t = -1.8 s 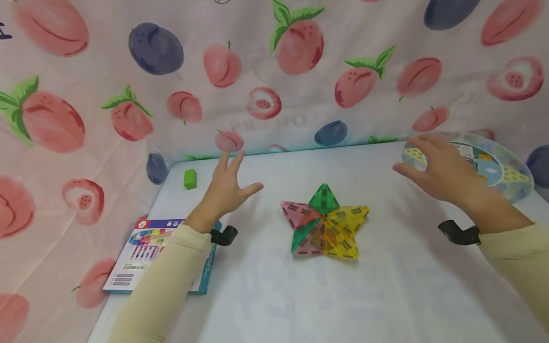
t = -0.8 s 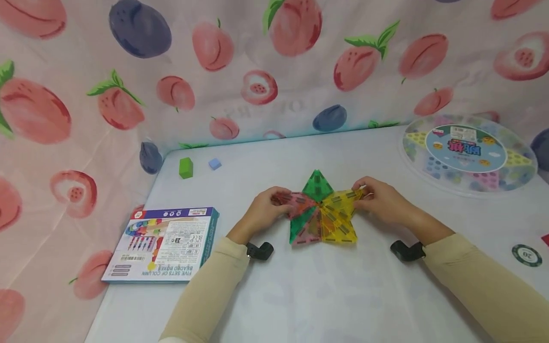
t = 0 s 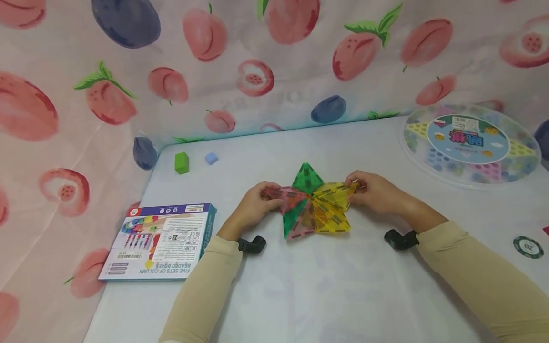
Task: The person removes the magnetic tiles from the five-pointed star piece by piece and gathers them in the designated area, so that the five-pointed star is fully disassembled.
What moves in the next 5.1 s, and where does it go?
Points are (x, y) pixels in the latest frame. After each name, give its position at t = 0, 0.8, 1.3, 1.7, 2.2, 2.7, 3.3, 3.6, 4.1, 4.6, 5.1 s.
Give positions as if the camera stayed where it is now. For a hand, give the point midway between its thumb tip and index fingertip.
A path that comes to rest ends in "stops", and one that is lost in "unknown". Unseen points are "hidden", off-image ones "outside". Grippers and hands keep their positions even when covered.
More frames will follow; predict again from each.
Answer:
yellow triangular tile: (335, 197) (390, 182) (381, 173) (395, 167) stops
yellow triangular tile: (329, 189) (331, 188) (330, 191) (330, 191) (330, 191) (329, 191) (326, 192) (325, 191) (325, 190) (352, 194) (398, 215)
lime green triangular tile: hidden hidden hidden hidden hidden hidden hidden hidden hidden (348, 203) (396, 227)
right hand: (347, 193) (395, 172) (380, 177) (394, 172) (384, 174) (349, 190) (330, 191) (327, 190) (327, 189) (350, 192) (396, 209)

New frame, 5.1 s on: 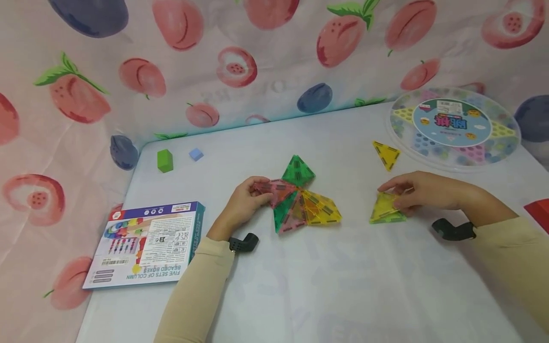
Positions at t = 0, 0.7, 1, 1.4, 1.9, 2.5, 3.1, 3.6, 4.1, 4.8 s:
yellow triangular tile: (387, 203) (385, 190) (368, 184) (339, 182) (372, 166) (379, 160) (362, 165) (365, 155) stops
lime green triangular tile: (386, 215) (377, 200) (360, 195) (328, 187) (331, 186) (331, 186) (331, 186) (331, 186) (331, 186) (314, 187)
right hand: (385, 197) (388, 186) (369, 181) (337, 179) (369, 159) (381, 155) (365, 160) (364, 156) (350, 172) (323, 185)

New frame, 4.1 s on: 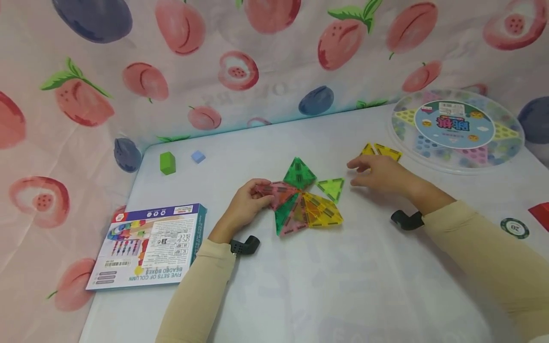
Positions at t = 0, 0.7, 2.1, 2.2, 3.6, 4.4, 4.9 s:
magnetic tile star assembly: (298, 193) (295, 194) (292, 195) (292, 195) (290, 195) stops
yellow triangular tile: (324, 207) (322, 206) (324, 204) (324, 203) (424, 182) stops
yellow triangular tile: (318, 217) (317, 218) (318, 218) (318, 218) (317, 216) (315, 220) (348, 220)
lime green triangular tile: (332, 188) (315, 189) stops
red triangular tile: hidden hidden hidden hidden (316, 201) (309, 203) (338, 206)
right hand: (351, 174) (325, 187) (328, 198) (330, 198) (365, 197) (324, 221) (352, 217)

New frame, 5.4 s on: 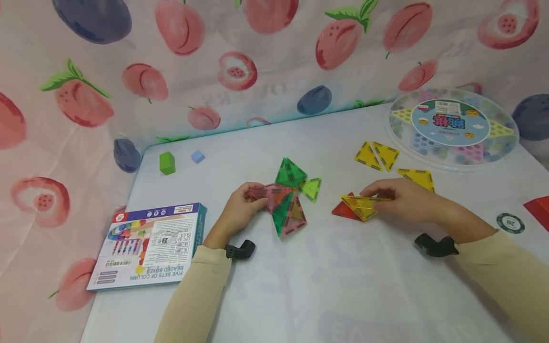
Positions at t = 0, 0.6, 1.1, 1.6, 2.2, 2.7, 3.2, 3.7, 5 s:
magnetic tile star assembly: (286, 192) (287, 192) (287, 192) (287, 193) (286, 193) (286, 193) (286, 193) (282, 203) (287, 210)
yellow triangular tile: (361, 206) (406, 198) (404, 194) stops
lime green triangular tile: (312, 188) (312, 188) (312, 188) (312, 188) (312, 188) (312, 188) (304, 194) stops
red triangular tile: (345, 210) (351, 207) (351, 207) (351, 207) (340, 202) (325, 196) (316, 204) (317, 204) (318, 193)
pink triangular tile: (294, 218) (294, 219) (294, 219) (294, 219) (294, 219) (294, 219) (295, 219) (307, 220) (321, 199)
dark green triangular tile: (280, 213) (280, 214) (280, 214) (280, 213) (281, 215) (280, 215) (281, 215) (292, 221) (316, 218)
pink triangular tile: (274, 199) (275, 199) (275, 199) (275, 199) (274, 200) (274, 200) (274, 200) (276, 213) (294, 225)
left hand: (267, 194) (268, 194) (268, 194) (268, 194) (267, 194) (267, 194) (267, 196) (266, 212) (271, 199)
right hand: (367, 202) (408, 198) (409, 197) (396, 196) (349, 203) (335, 199) (327, 206) (329, 207) (323, 200)

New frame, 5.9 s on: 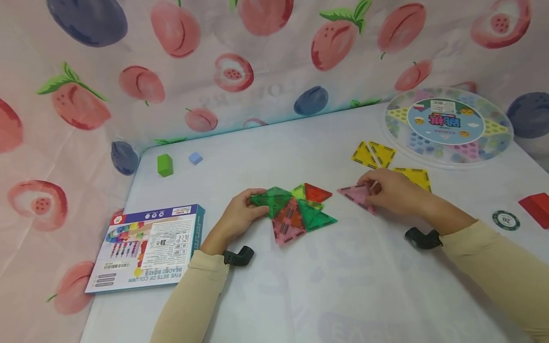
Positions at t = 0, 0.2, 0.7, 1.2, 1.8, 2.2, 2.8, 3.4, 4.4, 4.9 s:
pink triangular tile: (359, 195) (364, 191) (364, 183) stops
dark green triangular tile: (315, 218) (315, 218) (315, 218) (315, 218) (314, 218) (311, 218) (328, 227) (354, 200) (356, 198) (357, 197)
right hand: (360, 193) (367, 188) (367, 179) (368, 172) (324, 218) (317, 217) (333, 224) (360, 199) (326, 208) (311, 209)

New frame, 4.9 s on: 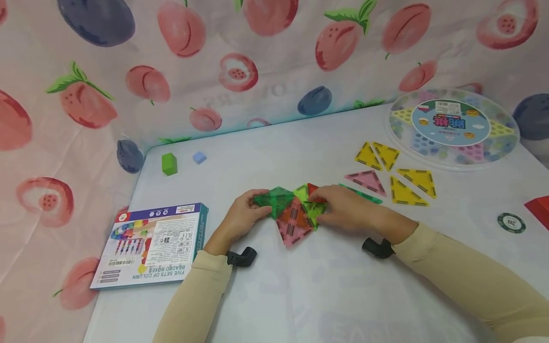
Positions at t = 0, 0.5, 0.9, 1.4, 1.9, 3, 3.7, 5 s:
magnetic tile star assembly: (287, 211) (287, 211) (288, 215) (294, 214) (294, 208) (298, 212) stops
lime green triangular tile: (302, 192) (302, 192) (293, 191) (287, 192) stops
red triangular tile: (313, 189) (313, 189) (309, 188) (295, 182) (285, 177) stops
pink triangular tile: (298, 224) (298, 223) (303, 223) (311, 209) (312, 198) (317, 197) (322, 193) (324, 142)
lime green triangular tile: (315, 212) (313, 213) (311, 208) (307, 194) (302, 184) (310, 182) stops
left hand: (272, 200) (271, 203) (270, 213) (276, 217) (283, 204) (285, 208) (286, 213) (284, 214)
right hand: (314, 209) (314, 217) (307, 218) (307, 207) (315, 199) (319, 193) (321, 194) (328, 132)

